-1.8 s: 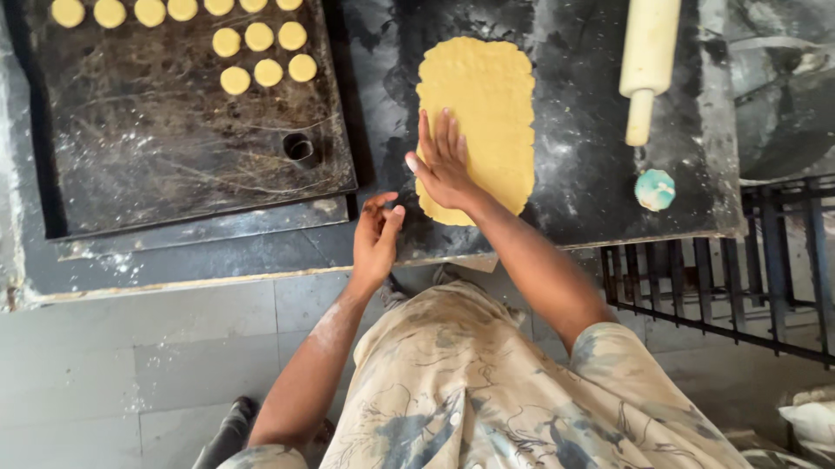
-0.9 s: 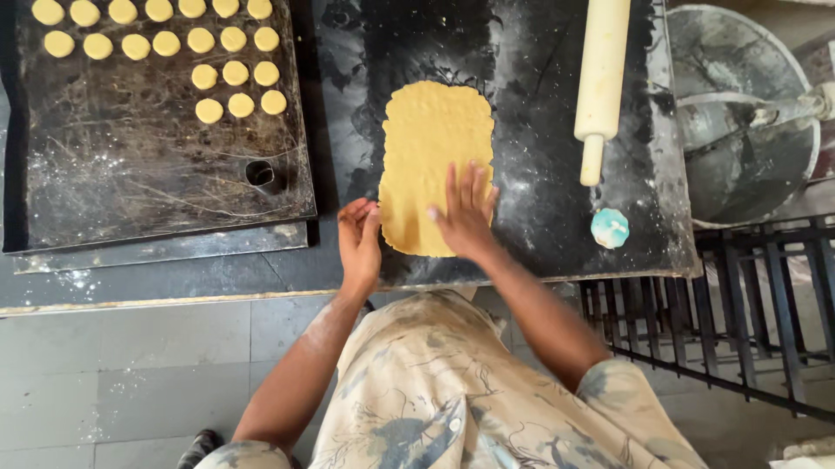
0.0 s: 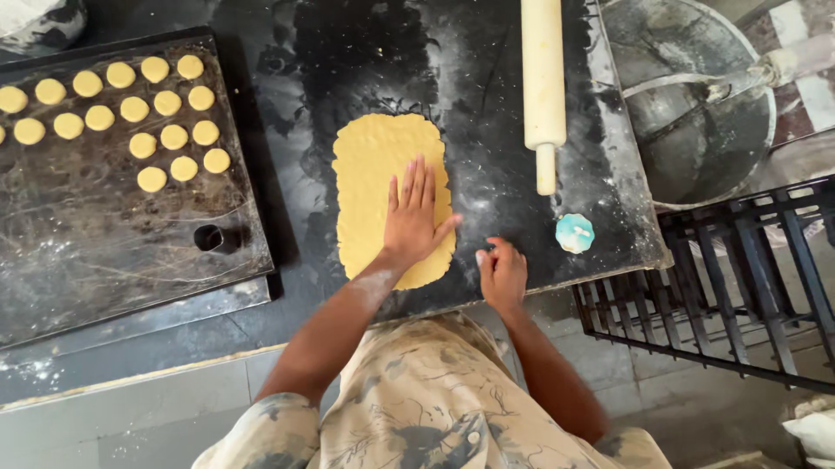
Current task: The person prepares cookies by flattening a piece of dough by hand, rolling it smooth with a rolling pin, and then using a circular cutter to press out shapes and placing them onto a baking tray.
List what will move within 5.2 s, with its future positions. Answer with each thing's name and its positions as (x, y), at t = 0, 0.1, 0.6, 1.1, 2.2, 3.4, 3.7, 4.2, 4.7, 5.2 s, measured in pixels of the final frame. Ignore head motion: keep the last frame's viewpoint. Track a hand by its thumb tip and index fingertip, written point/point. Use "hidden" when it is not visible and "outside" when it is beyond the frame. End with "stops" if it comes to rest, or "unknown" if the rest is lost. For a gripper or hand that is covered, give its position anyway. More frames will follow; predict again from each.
left hand: (459, 218)/(426, 167) (460, 221)/(432, 173) (470, 217)/(433, 170) (434, 243)/(397, 199) (378, 280)/(376, 268) (372, 289)/(364, 273) (376, 284)/(368, 268) (410, 269)/(397, 248) (437, 286)/(407, 233) (432, 273)/(408, 228)
right hand: (481, 253)/(490, 242) (483, 250)/(491, 237) (482, 251)/(488, 243) (469, 216)/(468, 199) (373, 136)/(375, 93) (372, 212)/(393, 162) (388, 209)/(418, 158) (434, 222)/(454, 174) (402, 159)/(424, 97) (418, 191)/(428, 145)

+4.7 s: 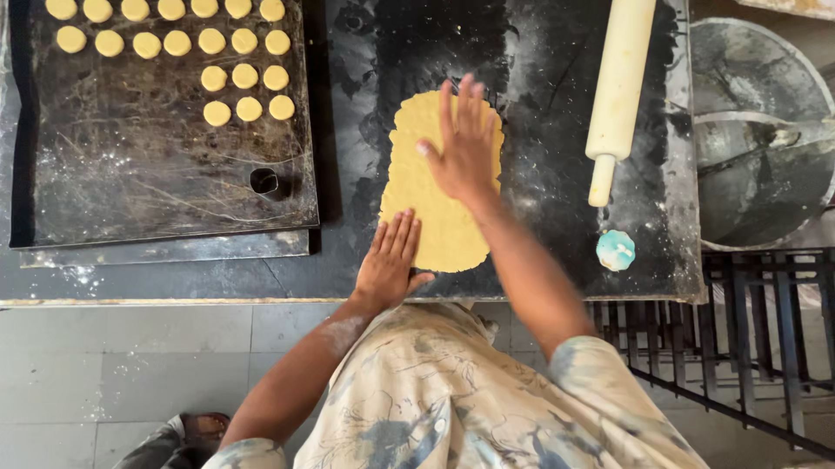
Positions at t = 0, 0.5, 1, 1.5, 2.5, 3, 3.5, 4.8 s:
dark wooden rolling pin: hidden hidden hidden hidden hidden hidden (647, 217) (175, 283)
left hand: (435, 275)/(413, 219) (432, 262)/(415, 216) (413, 214)/(402, 187) (464, 156)/(440, 121) (535, 176)/(510, 127) (536, 172)/(512, 125) (506, 216)/(448, 167) (127, 327)/(181, 284)
right hand: (419, 145)/(448, 89) (431, 183)/(448, 140) (421, 210)/(443, 159) (460, 189)/(464, 158) outside unknown

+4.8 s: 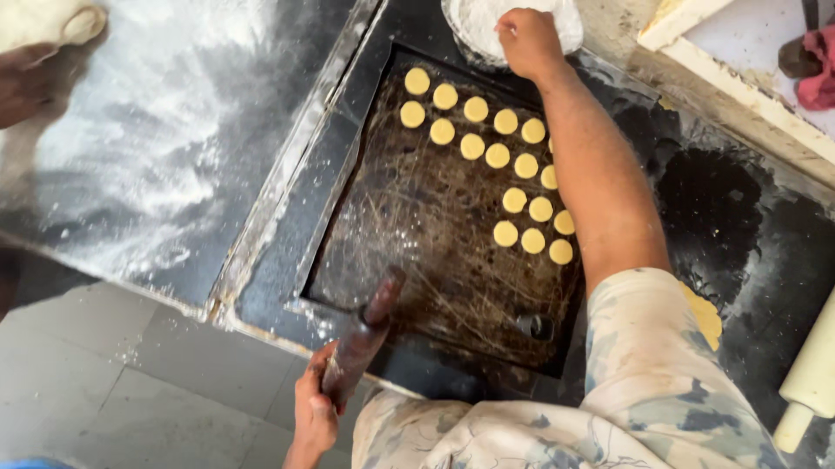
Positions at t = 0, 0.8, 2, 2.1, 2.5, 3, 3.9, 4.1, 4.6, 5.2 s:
large cream-white rolling pin: (822, 365) (822, 365) (822, 365) (822, 365) (822, 365) (822, 365) (789, 310) (722, 319) (327, 276) (144, 158)
dark wooden rolling pin: (355, 354) (395, 358) (424, 356) (438, 361) (408, 368) (427, 380) (444, 389) (392, 397) (149, 425) outside
left hand: (318, 403)/(343, 345) (357, 398)/(379, 347) (403, 404)/(434, 385) (409, 413)/(439, 392) (392, 423)/(414, 389) (413, 421)/(429, 398) (425, 430)/(450, 412) (371, 437)/(401, 418) outside/(184, 445) outside
right hand: (502, 26)/(502, 25) (529, 45)/(531, 35) (714, 468)/(702, 450) (618, 421)/(606, 410) outside outside (699, 370)/(702, 377) (646, 413)/(649, 411) (345, 450)/(338, 422) (107, 281)/(116, 283)

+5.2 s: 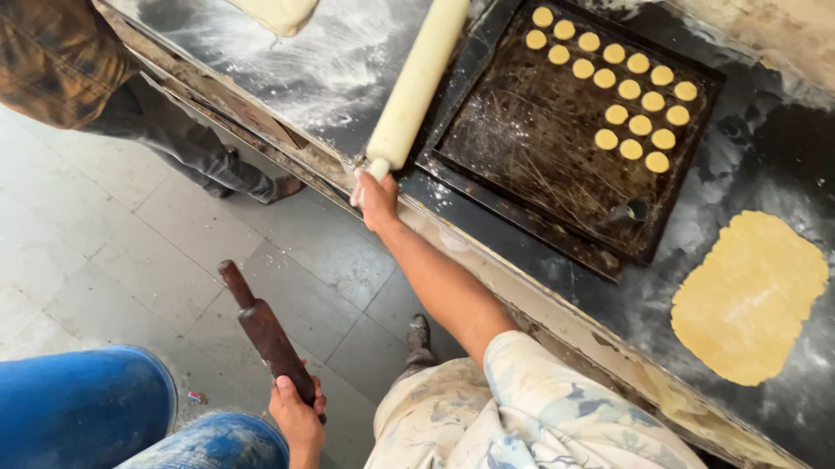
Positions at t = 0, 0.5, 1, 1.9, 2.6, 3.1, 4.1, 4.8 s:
large cream-white rolling pin: (420, 76) (446, 92) (446, 92) hidden hidden hidden hidden hidden
dark wooden rolling pin: (275, 349) (361, 275) (652, 378) (696, 313) (734, 257) (708, 300) (714, 283) (699, 319)
left hand: (278, 375)/(300, 363) (358, 301)/(357, 290) (622, 384)/(610, 344) (666, 317)/(660, 266) (751, 201)/(736, 170) (675, 313)/(663, 260) (688, 295)/(671, 234) (634, 287)/(648, 276)
right hand: (360, 169)/(362, 173) (443, 264)/(427, 259) (794, 423)/(803, 404) (719, 347)/(755, 327) (815, 258)/(820, 244) (741, 349)/(763, 326) (738, 330)/(763, 308) (759, 370)/(760, 348)

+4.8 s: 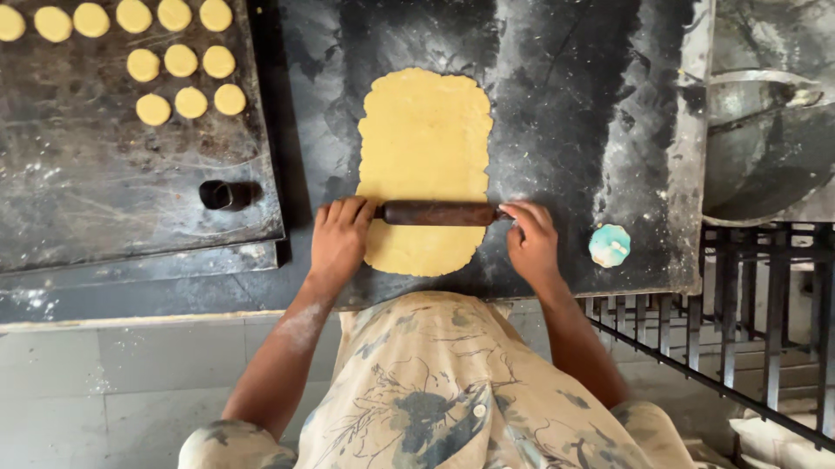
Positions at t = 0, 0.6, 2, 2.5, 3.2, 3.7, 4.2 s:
dark wooden rolling pin: (440, 214) (462, 101) (434, 243) (439, 219) (436, 154) (433, 230) (428, 257)
left hand: (361, 223)/(368, 201) (430, 64)/(401, 10) (378, 265)/(371, 227) (397, 262)/(378, 228) (420, 168)/(364, 113) (414, 277)/(364, 219) (366, 281)/(363, 247)
right hand: (516, 226)/(505, 206) (515, 78)/(533, 44) (493, 263)/(494, 234) (507, 220)/(503, 194) (485, 143)/(502, 102) (492, 252)/(497, 214) (499, 262)/(490, 239)

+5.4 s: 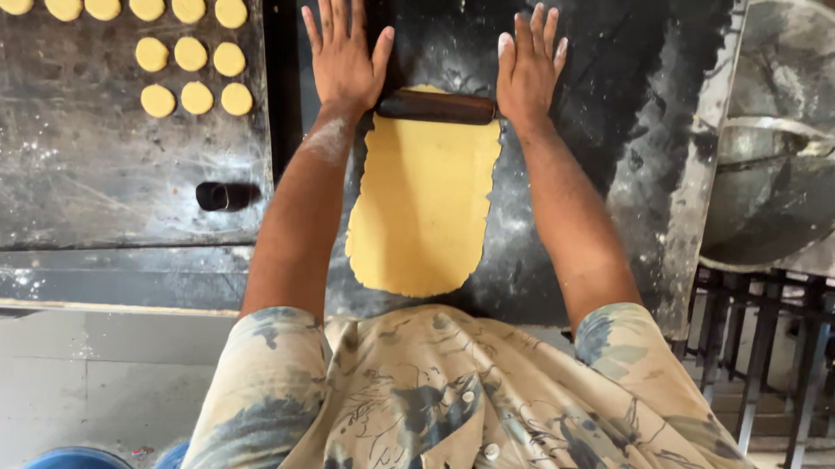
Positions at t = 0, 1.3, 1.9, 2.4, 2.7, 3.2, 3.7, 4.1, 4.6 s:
dark wooden rolling pin: (436, 107) (440, 137) (445, 139) (431, 210) (423, 261) (436, 278) (433, 238) (428, 159) (428, 100)
left hand: (389, 32)/outside (410, 148)/(369, 79) (418, 152)/(377, 85) (401, 235)/(359, 168) (386, 305)/(355, 246) (357, 297)/(367, 269) (405, 281)/(366, 226) (407, 200)/(355, 134) (392, 72)/(340, 10)
right hand: (504, 44)/(518, 18) (498, 152)/(518, 112) (491, 163)/(515, 120) (490, 233)/(508, 195) (485, 292)/(501, 259) (506, 279)/(499, 262) (483, 248)/(502, 206) (480, 178)/(501, 127) (477, 78)/(503, 29)

